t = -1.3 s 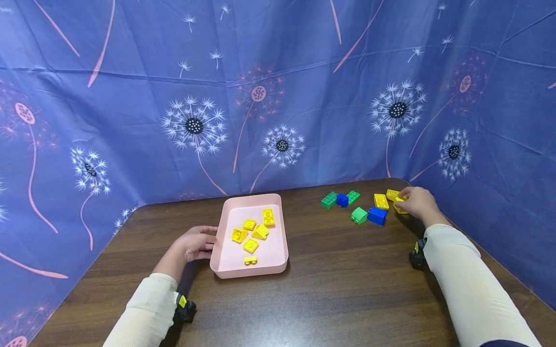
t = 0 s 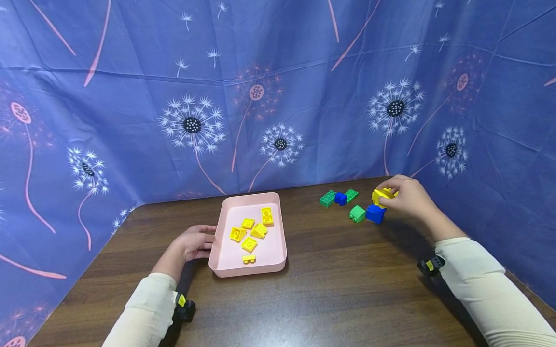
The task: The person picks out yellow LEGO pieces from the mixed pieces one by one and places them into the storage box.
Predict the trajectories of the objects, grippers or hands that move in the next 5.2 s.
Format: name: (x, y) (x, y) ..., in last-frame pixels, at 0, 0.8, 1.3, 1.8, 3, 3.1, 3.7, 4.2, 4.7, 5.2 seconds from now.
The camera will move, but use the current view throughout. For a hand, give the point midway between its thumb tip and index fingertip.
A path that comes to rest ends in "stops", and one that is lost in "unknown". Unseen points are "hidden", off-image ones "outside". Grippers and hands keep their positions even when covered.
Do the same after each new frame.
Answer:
tall yellow square LEGO block: (381, 197) (358, 194) (336, 194) (313, 193) (262, 196) (257, 197) (232, 209) (225, 245) (227, 254) (227, 253)
right hand: (387, 196) (362, 193) (338, 193) (315, 192) (262, 198) (257, 198) (231, 212) (225, 245) (225, 255) (229, 244)

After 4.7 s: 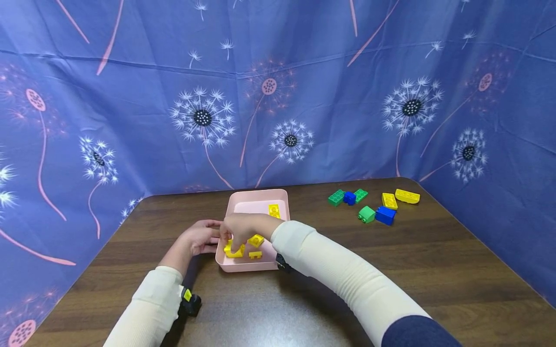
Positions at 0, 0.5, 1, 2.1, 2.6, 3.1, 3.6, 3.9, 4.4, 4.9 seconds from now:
right hand: (232, 252) (237, 241) (248, 230) (300, 214) (325, 200) (356, 187) (392, 189) (401, 197) (397, 199) (400, 202)

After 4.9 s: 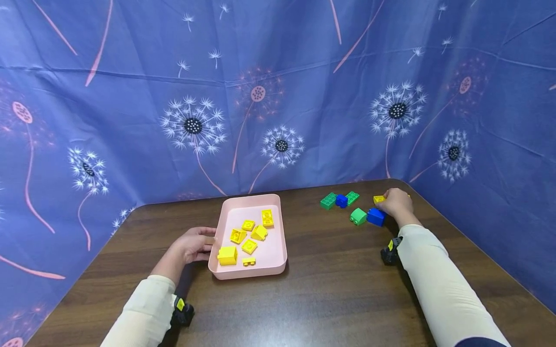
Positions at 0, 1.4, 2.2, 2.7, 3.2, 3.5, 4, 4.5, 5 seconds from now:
yellow rectangular LEGO brick: (381, 200) (359, 204) (336, 210) (319, 213) (299, 218) (286, 223) (268, 230) (268, 247) (269, 256)
right hand: (390, 202) (367, 206) (343, 210) (325, 215) (303, 219) (289, 224) (272, 232) (272, 250) (273, 256)

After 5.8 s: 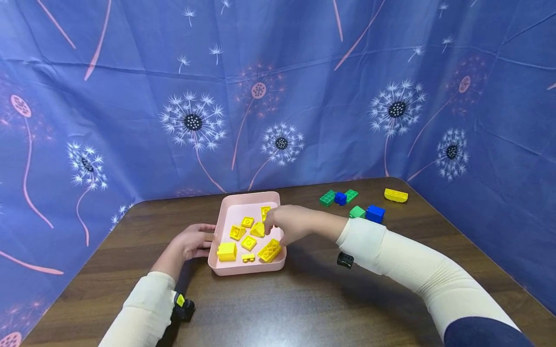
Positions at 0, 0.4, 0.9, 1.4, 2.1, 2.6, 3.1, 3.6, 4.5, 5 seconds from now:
right hand: (277, 242) (296, 222) (318, 226) (342, 219) (365, 211) (378, 201) (389, 193) (394, 194) (398, 199) (401, 199)

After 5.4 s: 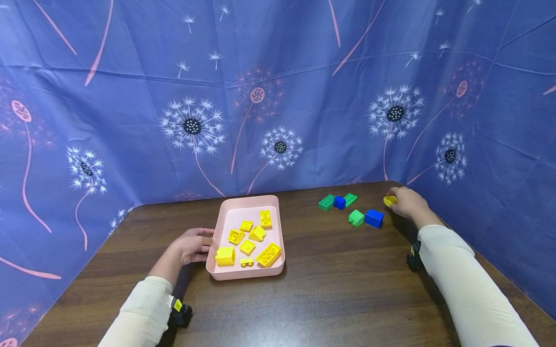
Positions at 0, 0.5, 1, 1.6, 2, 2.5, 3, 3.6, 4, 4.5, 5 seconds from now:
yellow curved LEGO brick: (391, 200) (388, 200) (377, 200) (359, 203) (350, 205) (335, 209) (313, 211) (282, 214) (267, 220) (262, 234) hidden
right hand: (399, 201) (393, 200) (380, 200) (363, 204) (353, 206) (337, 211) (316, 214) (282, 218) (269, 224) (263, 241) unknown

